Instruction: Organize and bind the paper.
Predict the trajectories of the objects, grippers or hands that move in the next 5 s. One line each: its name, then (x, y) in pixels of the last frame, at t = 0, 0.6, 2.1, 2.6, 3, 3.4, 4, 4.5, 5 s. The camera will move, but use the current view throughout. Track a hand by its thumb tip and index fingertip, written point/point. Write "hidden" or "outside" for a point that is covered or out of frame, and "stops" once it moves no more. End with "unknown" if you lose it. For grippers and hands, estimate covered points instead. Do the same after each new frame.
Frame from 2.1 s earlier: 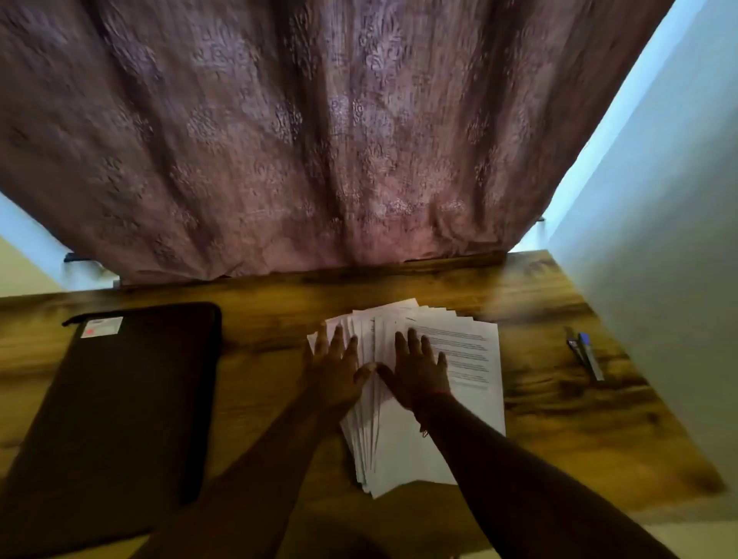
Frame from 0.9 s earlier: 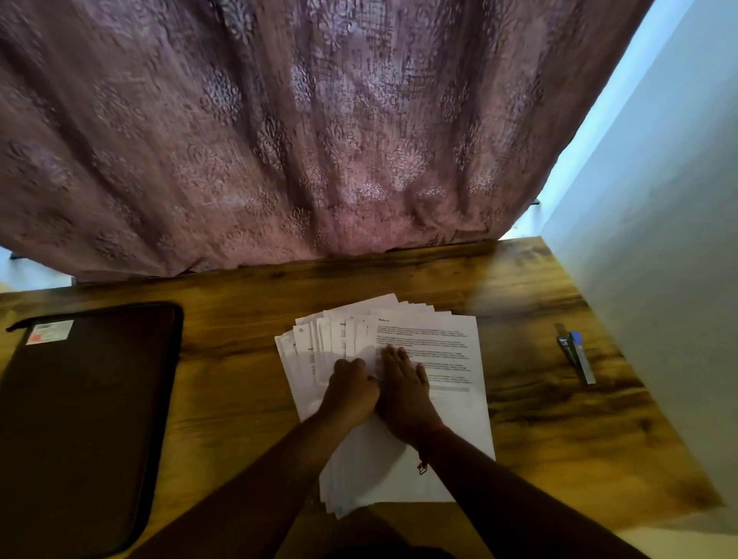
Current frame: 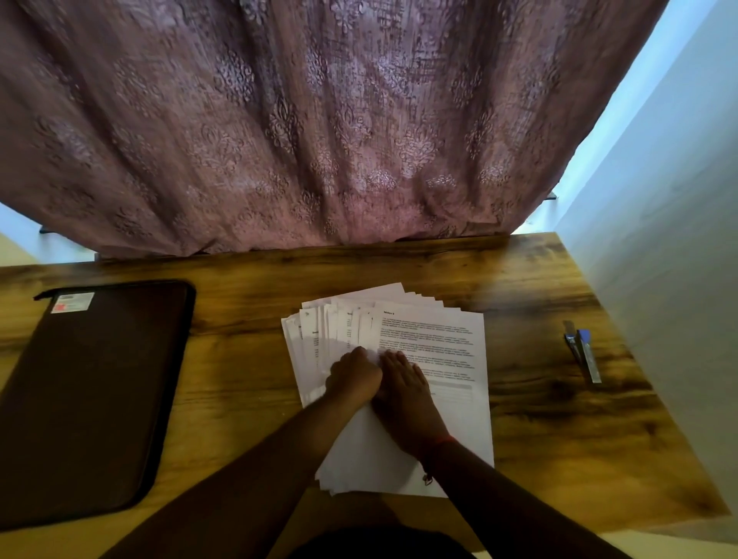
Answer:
left hand: (376, 356)/(368, 360) (384, 346)/(372, 346) (371, 366)/(365, 366) (392, 377)/(386, 362) (373, 368)/(371, 356) (370, 373)/(365, 347) (360, 370)/(359, 348) (348, 363)/(341, 350) (365, 371)/(367, 354)
right hand: (371, 390)/(382, 350) (364, 385)/(382, 350) (393, 371)/(386, 373) (402, 356)/(406, 338) (394, 367)/(396, 323) (397, 359)/(410, 324) (396, 360)/(402, 338) (393, 364)/(398, 319) (379, 352)/(383, 349)

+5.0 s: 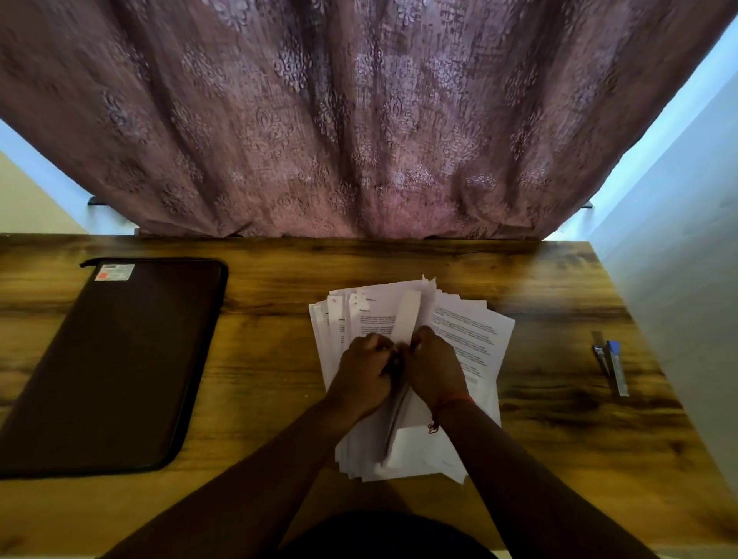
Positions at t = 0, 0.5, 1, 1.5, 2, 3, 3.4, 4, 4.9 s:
stack of printed white papers: (412, 380) (414, 379) (413, 379) (413, 378) (414, 379) (418, 439) (425, 391) (419, 378) (415, 379)
printed white sheet: hidden hidden hidden hidden (386, 352) (386, 297) (418, 378) hidden hidden
left hand: (389, 361)/(391, 345) (370, 356)/(358, 330) (359, 345)/(352, 333) (365, 363)/(360, 323) (366, 340)/(363, 336) (346, 303)/(355, 298) (420, 343)/(426, 337) (372, 348)/(367, 341) (365, 343)/(357, 332)
right hand: (405, 344)/(409, 341) (401, 359)/(410, 335) (409, 357)/(408, 346) (408, 360)/(407, 344) (400, 343)/(406, 326) (447, 296)/(451, 284) (417, 359)/(419, 334) (415, 346)/(412, 342) (414, 336)/(413, 329)

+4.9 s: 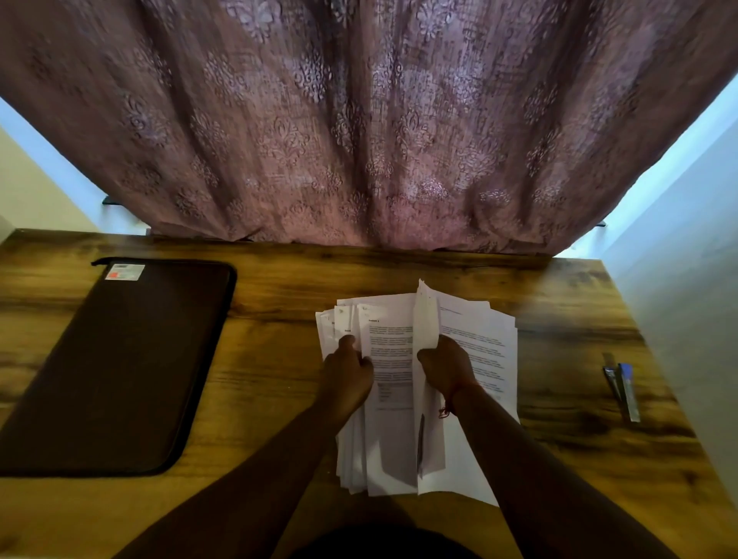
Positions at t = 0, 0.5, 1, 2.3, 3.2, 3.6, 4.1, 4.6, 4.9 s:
left hand: (371, 355)/(363, 343) (392, 367)/(390, 349) (384, 364)/(379, 348) (386, 359)/(383, 351) (390, 357)/(384, 348) (395, 367)/(378, 325) (388, 373)/(376, 356) (391, 368)/(381, 355) (393, 353)/(381, 326)

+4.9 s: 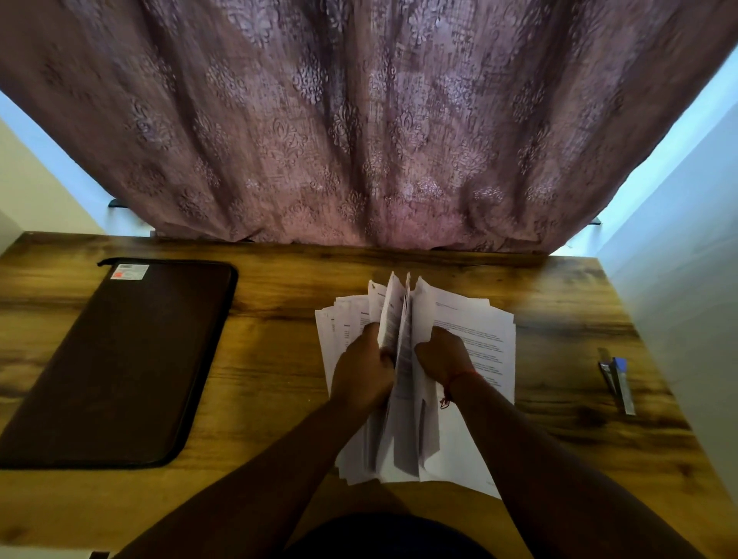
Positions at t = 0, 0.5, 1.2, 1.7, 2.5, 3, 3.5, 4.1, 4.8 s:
stack of printed white papers: (420, 386) (426, 387) (438, 405) (427, 399) (424, 392) stops
thin bunch of printed sheets: (392, 357) (334, 295) (374, 389) (389, 401) hidden hidden hidden hidden hidden
left hand: (389, 347)/(378, 321) (320, 276)/(316, 252) (335, 355)/(319, 332) (366, 372)/(368, 370) (398, 361)/(408, 361) (358, 354)/(356, 345) (374, 357)/(370, 345) (368, 362)/(355, 346) (373, 366)/(365, 356)
right hand: (419, 344)/(426, 335) (404, 345)/(414, 351) (485, 329)/(479, 312) (369, 382)/(373, 368) (399, 370)/(421, 341) (412, 360)/(422, 343) (416, 359)/(427, 333) (416, 357)/(428, 334) (418, 358)/(427, 339)

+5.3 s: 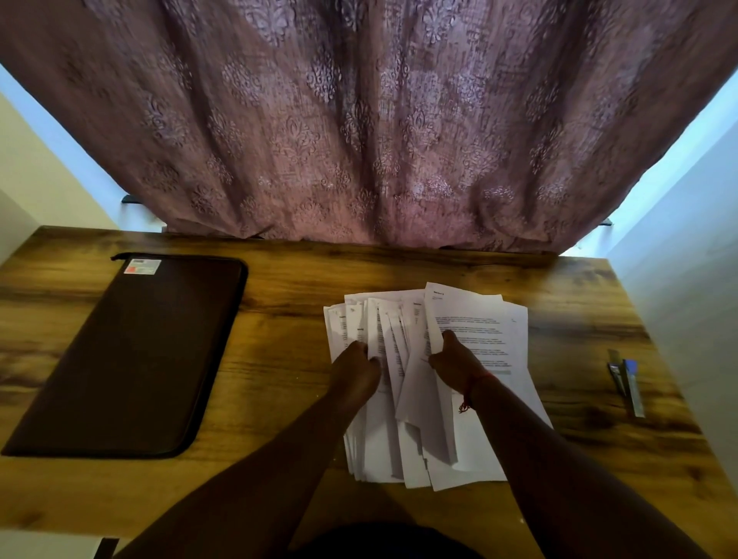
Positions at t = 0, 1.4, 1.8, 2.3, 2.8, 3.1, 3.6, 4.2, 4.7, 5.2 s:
stack of printed white papers: (434, 385) (434, 385) (434, 385) (441, 390) (441, 392) (441, 390) (440, 390) (441, 391) (441, 389) (448, 391)
left hand: (377, 356)/(373, 350) (399, 356)/(377, 334) (395, 350)/(379, 337) (408, 358)/(408, 351) (394, 355)/(375, 334) (395, 349)/(375, 331) (392, 356)/(378, 339) (386, 346)/(377, 344) (402, 359)/(398, 352) (395, 354)/(385, 356)
right hand: (429, 358)/(435, 339) (429, 358)/(438, 340) (427, 357)/(436, 340) (437, 353)/(449, 341) (437, 356)/(448, 338) stops

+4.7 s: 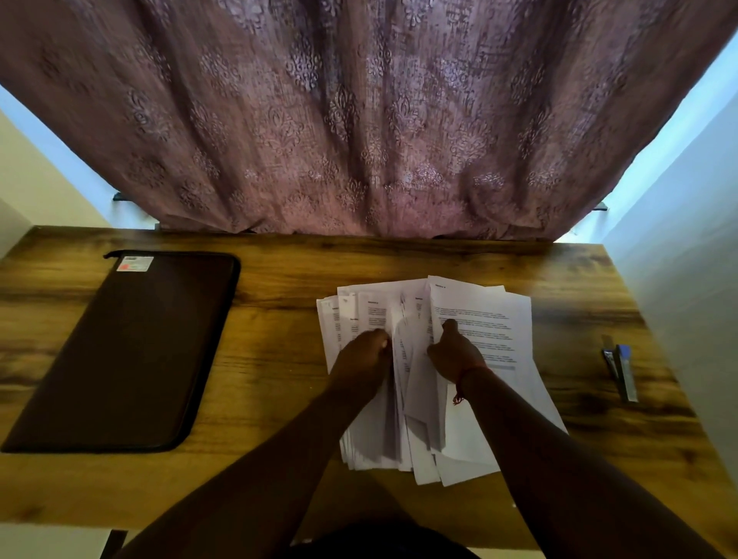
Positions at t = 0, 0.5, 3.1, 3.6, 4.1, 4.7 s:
stack of printed white papers: (434, 378) (441, 380) (432, 377) (434, 374) (445, 393) (440, 384)
printed white sheet: hidden hidden hidden (374, 318) (376, 288) (404, 383)
right hand: (427, 347)/(445, 324) (428, 345)/(439, 323) (439, 343)/(446, 328) (427, 341)/(440, 318) (441, 323)/(446, 317) (430, 343)/(424, 335)

